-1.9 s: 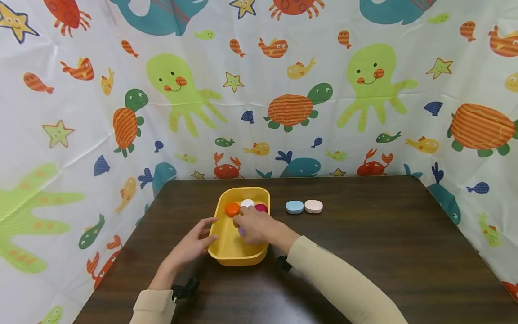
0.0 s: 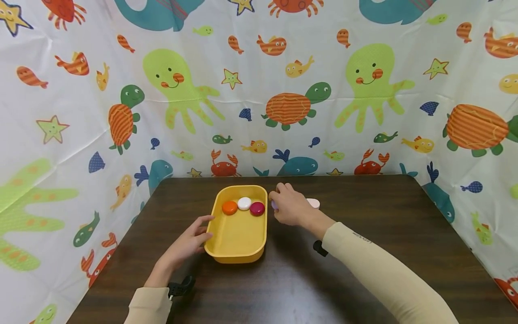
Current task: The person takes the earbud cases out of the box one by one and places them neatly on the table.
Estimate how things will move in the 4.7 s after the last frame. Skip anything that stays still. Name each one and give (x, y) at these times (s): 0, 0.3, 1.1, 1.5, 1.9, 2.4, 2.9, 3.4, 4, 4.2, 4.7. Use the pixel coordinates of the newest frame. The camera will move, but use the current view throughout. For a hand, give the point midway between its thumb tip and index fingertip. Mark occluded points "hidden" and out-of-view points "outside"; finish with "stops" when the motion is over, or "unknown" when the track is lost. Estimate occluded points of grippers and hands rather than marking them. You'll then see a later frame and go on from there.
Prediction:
lavender round earbud case: (274, 204) (287, 199) (310, 197) (319, 199) (323, 203) (324, 205) (327, 206) stops
right hand: (257, 205) (270, 201) (291, 198) (300, 199) (306, 202) (306, 205) (307, 199) (300, 193) (276, 194) (270, 196) (252, 198)

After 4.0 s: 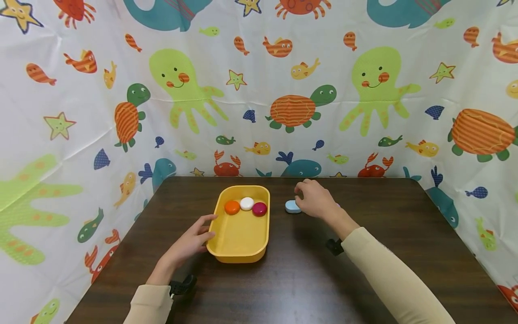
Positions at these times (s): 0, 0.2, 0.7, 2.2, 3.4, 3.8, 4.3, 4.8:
white round earbud case: (247, 203) (247, 203) (247, 203) (247, 203) (243, 204) (243, 207) (242, 212) (239, 222)
right hand: (279, 195) (273, 196) (255, 198) (229, 200) (229, 215) (229, 218) (227, 217) (222, 223)

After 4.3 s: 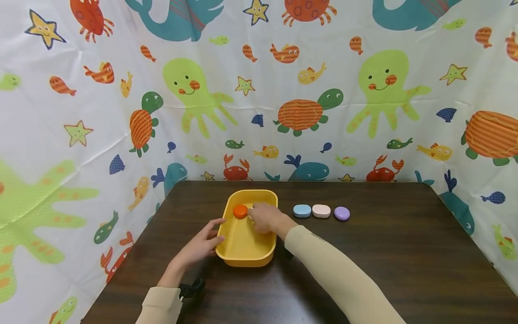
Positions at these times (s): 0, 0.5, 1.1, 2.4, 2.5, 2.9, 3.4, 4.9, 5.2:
white round earbud case: (250, 214) (247, 224) (242, 237) (253, 229) (256, 228) (267, 225) (282, 223) hidden hidden
right hand: (235, 219) (231, 225) (225, 237) (237, 229) (239, 228) (251, 226) (265, 223) (275, 218) (266, 213)

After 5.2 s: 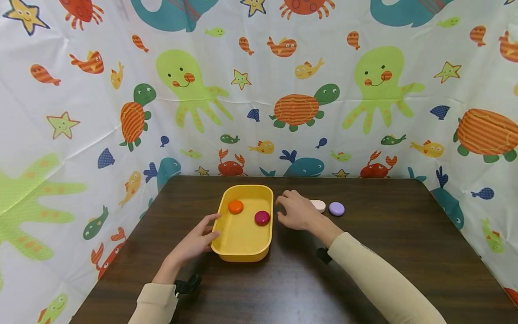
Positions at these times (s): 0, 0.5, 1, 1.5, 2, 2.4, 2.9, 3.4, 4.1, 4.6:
magenta round earbud case: (262, 218) (262, 218) hidden hidden hidden hidden (245, 228) (246, 228) (253, 227) (258, 223)
right hand: (261, 209) (243, 209) (237, 213) (232, 220) (228, 223) (230, 222) (227, 228) (229, 229) (236, 228) (241, 225)

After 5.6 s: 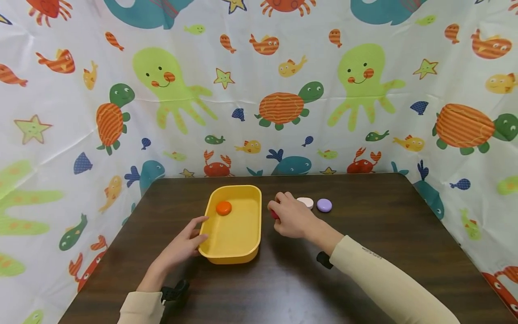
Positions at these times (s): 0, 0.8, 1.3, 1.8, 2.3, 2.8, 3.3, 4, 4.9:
magenta round earbud case: (274, 214) (297, 211) (302, 217) (303, 219) hidden hidden hidden (307, 220) (307, 220)
right hand: (258, 215) (279, 211) (284, 219) (283, 220) (278, 215) (258, 210) (241, 207) (219, 197) (204, 201)

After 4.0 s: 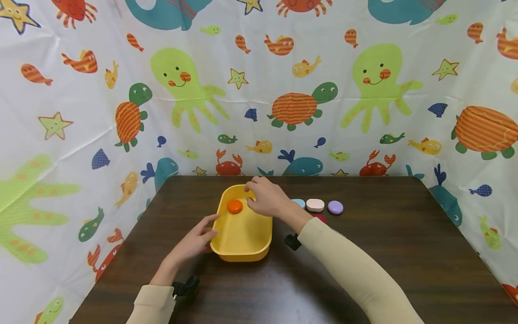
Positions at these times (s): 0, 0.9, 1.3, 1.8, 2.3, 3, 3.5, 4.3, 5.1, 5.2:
orange round earbud case: (235, 206) (231, 207) (231, 205) (230, 205) (230, 209) hidden hidden (236, 202) (252, 207) (254, 208)
right hand: (231, 196) (216, 199) (215, 202) (214, 205) (216, 213) (217, 219) (216, 215) (221, 206) (234, 208) (237, 209)

